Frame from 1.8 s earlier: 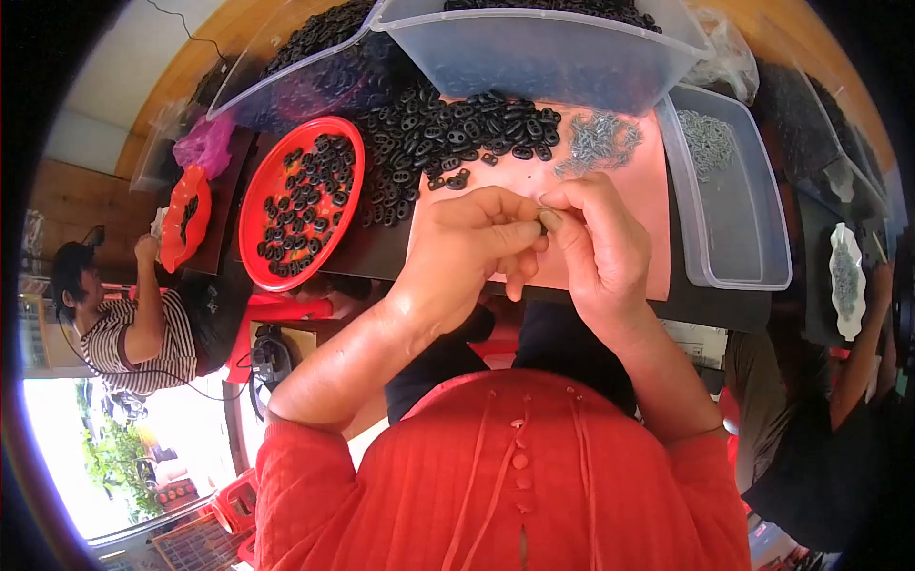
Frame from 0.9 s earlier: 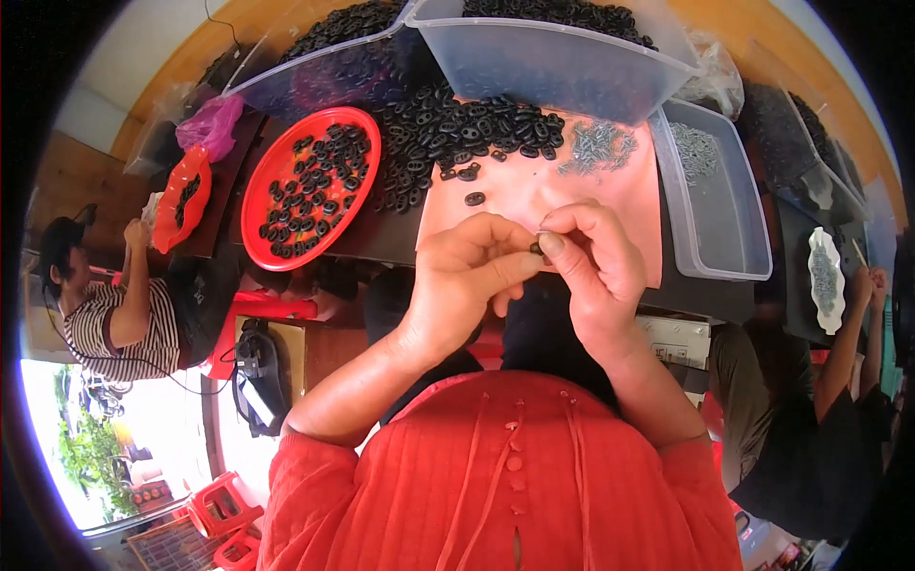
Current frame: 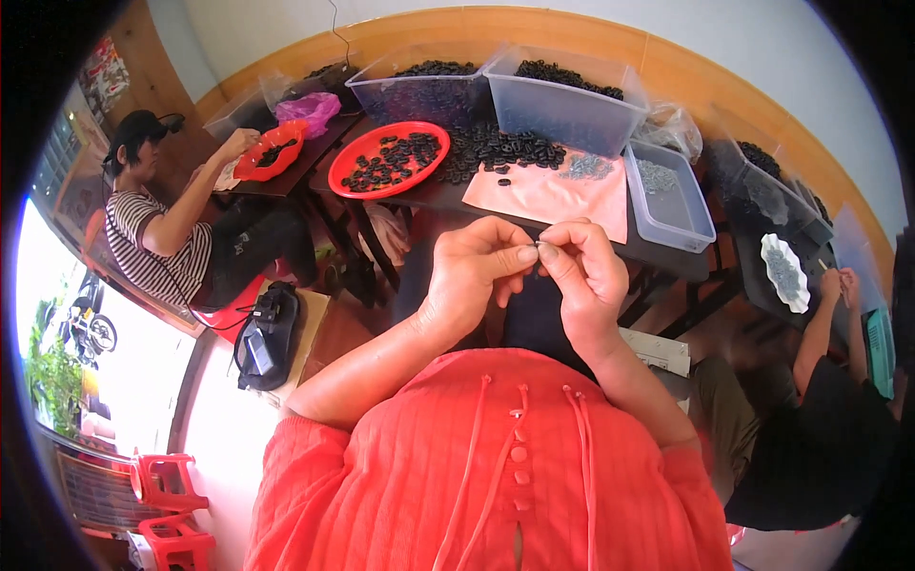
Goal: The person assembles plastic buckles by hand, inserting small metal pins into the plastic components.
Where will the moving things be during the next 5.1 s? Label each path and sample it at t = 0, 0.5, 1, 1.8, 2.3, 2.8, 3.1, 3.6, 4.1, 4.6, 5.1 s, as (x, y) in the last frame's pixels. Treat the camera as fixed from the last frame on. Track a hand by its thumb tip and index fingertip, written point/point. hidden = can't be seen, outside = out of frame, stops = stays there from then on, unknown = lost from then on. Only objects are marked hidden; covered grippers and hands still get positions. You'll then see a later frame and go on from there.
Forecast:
small black plastic buckle insert: (536, 246) (508, 264) (513, 244) (513, 202) (515, 190) (515, 190) (514, 193) (520, 193) (515, 197) (484, 175) (487, 178)
left hand: (529, 246)/(527, 249) (498, 265)/(503, 269) (507, 251)/(511, 252) (511, 205)/(511, 210) (512, 190)/(512, 194) (512, 191)/(512, 196) (515, 193)/(513, 197) (518, 193)/(517, 199) (512, 198)/(512, 202) (477, 175)/(482, 179) (482, 178)/(486, 181)
right hand: (547, 247)/(550, 245) (518, 268)/(522, 266) (524, 244)/(527, 240) (524, 199)/(525, 193) (527, 189)/(528, 184) (530, 189)/(531, 183) (527, 194)/(527, 187) (533, 190)/(532, 182) (526, 199)/(532, 195) (535, 193)/(534, 190) (517, 183)/(519, 181)

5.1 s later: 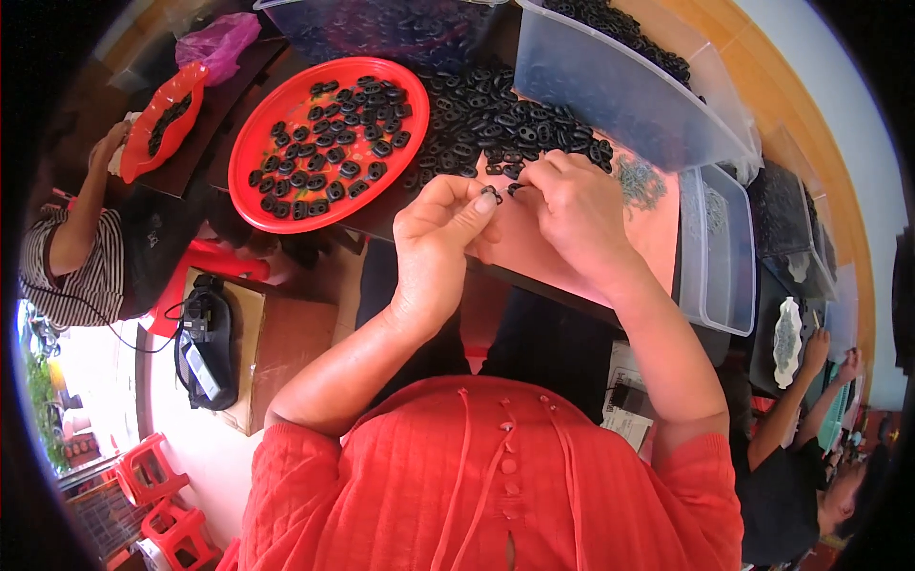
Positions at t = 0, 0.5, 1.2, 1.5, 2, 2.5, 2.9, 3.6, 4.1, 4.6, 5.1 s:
small black plastic buckle insert: (490, 194) (499, 197) (533, 204) (532, 209) (523, 205) (532, 212) (535, 216) (526, 223) (504, 204) (511, 211) (522, 211)
black oval buckle shell: (516, 188) (538, 189) (564, 200) (560, 204) (553, 210) hidden hidden hidden (551, 209) (552, 215) (553, 204)
left hand: (482, 194)/(488, 198) (493, 200)/(497, 208) (531, 205)/(527, 213) (530, 208)/(524, 219) (518, 209)/(516, 215) (528, 218)/(520, 224) (523, 221)/(522, 222) (520, 221)/(520, 229) (497, 201)/(502, 209) (509, 211)/(508, 219) (516, 216)/(514, 221)
right hand: (532, 188)/(536, 187) (545, 197)/(548, 195) (570, 198)/(567, 208) (565, 204)/(568, 215) (569, 200)/(571, 195) (553, 208)/(560, 216) (553, 218)/(563, 221) (552, 226)/(556, 224) (577, 197)/(576, 195) (566, 219)/(564, 210) (564, 202)/(562, 211)

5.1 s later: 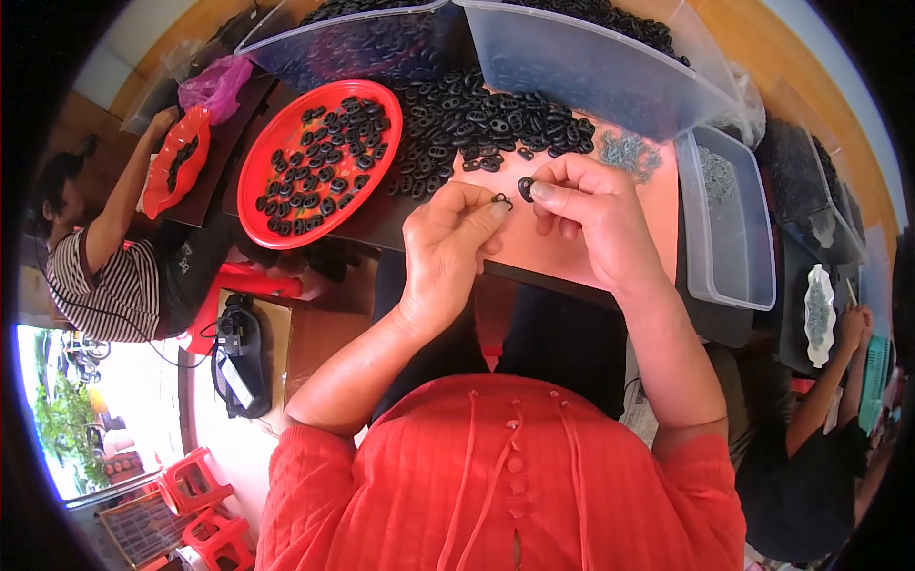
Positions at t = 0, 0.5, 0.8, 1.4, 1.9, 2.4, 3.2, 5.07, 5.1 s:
small black plastic buckle insert: (502, 201) (506, 205) (503, 205) (504, 209) (505, 209) (504, 211) (514, 236) hidden hidden
black oval buckle shell: (526, 188) (526, 191) (525, 193) (528, 196) (525, 198) (514, 206) (516, 227) hidden hidden
left hand: (496, 206)/(497, 212) (503, 209)/(498, 216) (501, 209)/(500, 214) (500, 213)/(499, 217) (500, 210)/(501, 216) (500, 214)/(500, 221) (523, 259)/(515, 216) (519, 184)/(528, 177) (519, 184)/(528, 178)

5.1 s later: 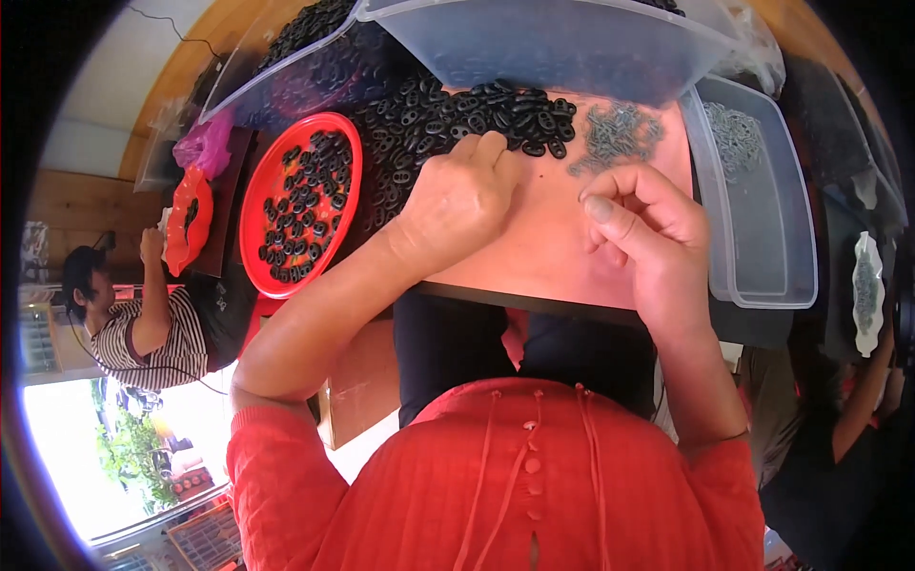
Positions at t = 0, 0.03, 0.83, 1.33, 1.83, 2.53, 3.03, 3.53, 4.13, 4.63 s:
small black plastic buckle insert: hidden hidden (501, 159) (520, 206) (525, 200) (514, 228) (506, 223) (504, 227) (500, 222) (493, 214)
left hand: (502, 189)/(508, 181) (501, 189)/(507, 181) (503, 178)/(494, 164) (503, 207)/(518, 195) (519, 205)/(512, 189) (510, 226)/(512, 237) (502, 225)/(503, 230) (506, 230)/(502, 238) (503, 228)/(496, 236) (492, 215)/(493, 226)
right hand: (592, 205)/(591, 205) (590, 207)/(591, 207) (570, 231)/(577, 225) (583, 221)/(587, 224) (581, 220)/(586, 222) (530, 223)/(536, 224) (529, 217)/(531, 219) (522, 221)/(529, 228) (513, 223)/(526, 231) (528, 210)/(536, 210)

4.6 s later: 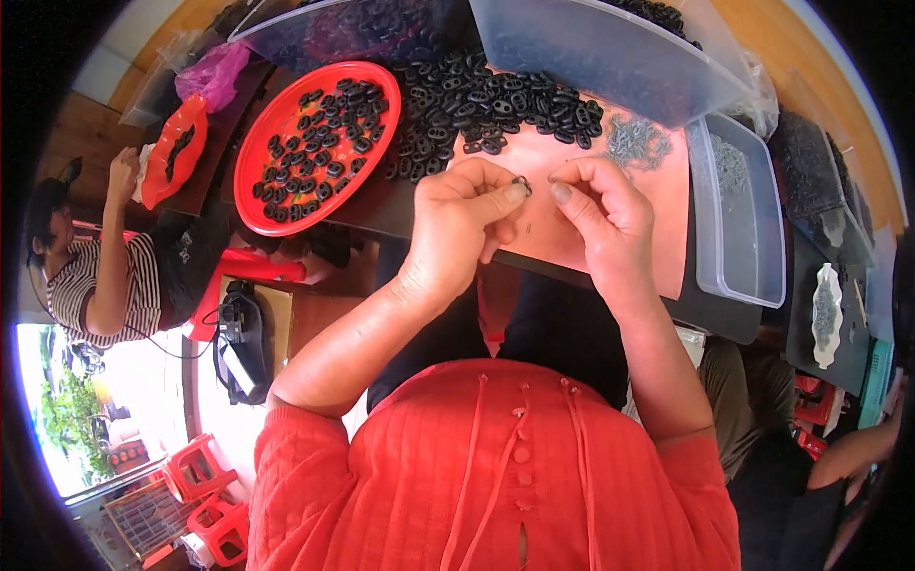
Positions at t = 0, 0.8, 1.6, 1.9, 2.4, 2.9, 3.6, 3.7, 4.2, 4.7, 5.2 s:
small black plastic buckle insert: (522, 186) (474, 184) (500, 125) (519, 150) (535, 171) (537, 181) (531, 191) (533, 193) (526, 179) stops
left hand: (521, 185)/(518, 197) (464, 185)/(471, 187) (488, 126)/(499, 136) (505, 148)/(512, 152) (527, 174)/(530, 178) (533, 183)/(534, 188) (531, 193)/(525, 202) (531, 194)/(523, 203) (521, 178)/(522, 188) (523, 176)/(520, 189) (528, 184)/(525, 194)
right hand: (556, 187)/(563, 188) (544, 234)/(545, 227) (505, 223)/(500, 214) (557, 190)/(549, 173) (564, 163)/(561, 140) (561, 172)/(557, 160) (552, 186)/(558, 178) (549, 185)/(554, 174) (545, 171)/(542, 157) (547, 175)/(555, 172) (542, 180)/(548, 182)

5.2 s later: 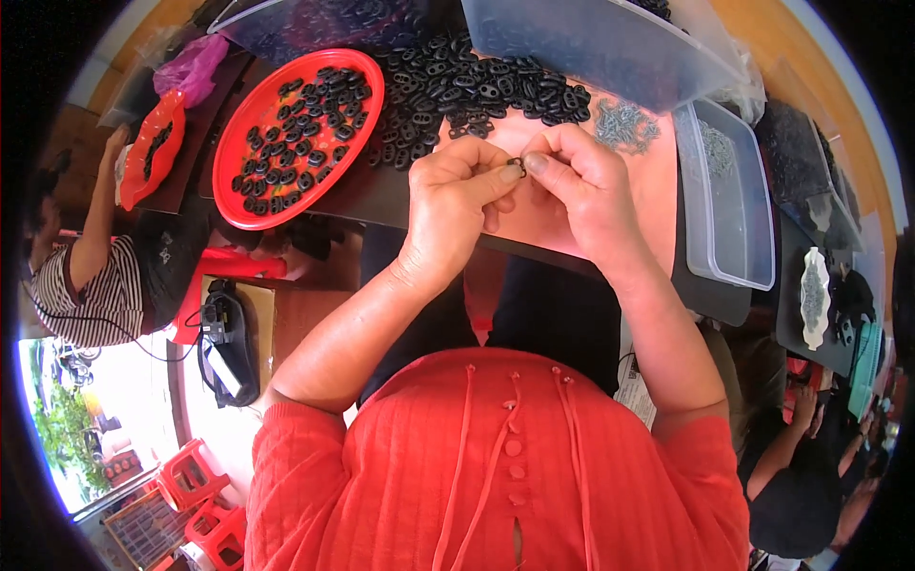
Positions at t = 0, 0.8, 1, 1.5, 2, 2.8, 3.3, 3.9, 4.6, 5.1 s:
small black plastic buckle insert: (516, 166) (520, 166) (519, 172) (513, 175) (485, 174) (484, 194) (486, 198) (485, 199) (484, 194) (478, 184)
small metal pin: (523, 164) (530, 168) (528, 172) (521, 174) (498, 169) (497, 190) (499, 194) (497, 195) (497, 190) hidden
black oval buckle shell: hidden hidden hidden (479, 129) (479, 129) (468, 139) (478, 158) stops
black oval buckle shell: hidden hidden hidden hidden hidden hidden (475, 120) (501, 138) (509, 138) (519, 140)
left hand: (515, 167)/(512, 178) (515, 160)/(513, 169) (515, 166)/(512, 174) (511, 179)/(504, 185) (478, 175)/(479, 180) (476, 197)/(476, 203) (477, 199)/(477, 205) (479, 202)/(477, 205) (475, 197)/(477, 202) (469, 185)/(475, 191)
right hand: (529, 164)/(535, 165) (540, 170)/(552, 165) (537, 170)/(550, 165) (534, 180)/(540, 174) (542, 153)/(545, 151) (507, 140)/(498, 134) (502, 124)/(497, 121) (590, 138)/(550, 114) (534, 136)/(521, 128) (536, 152)/(539, 143)

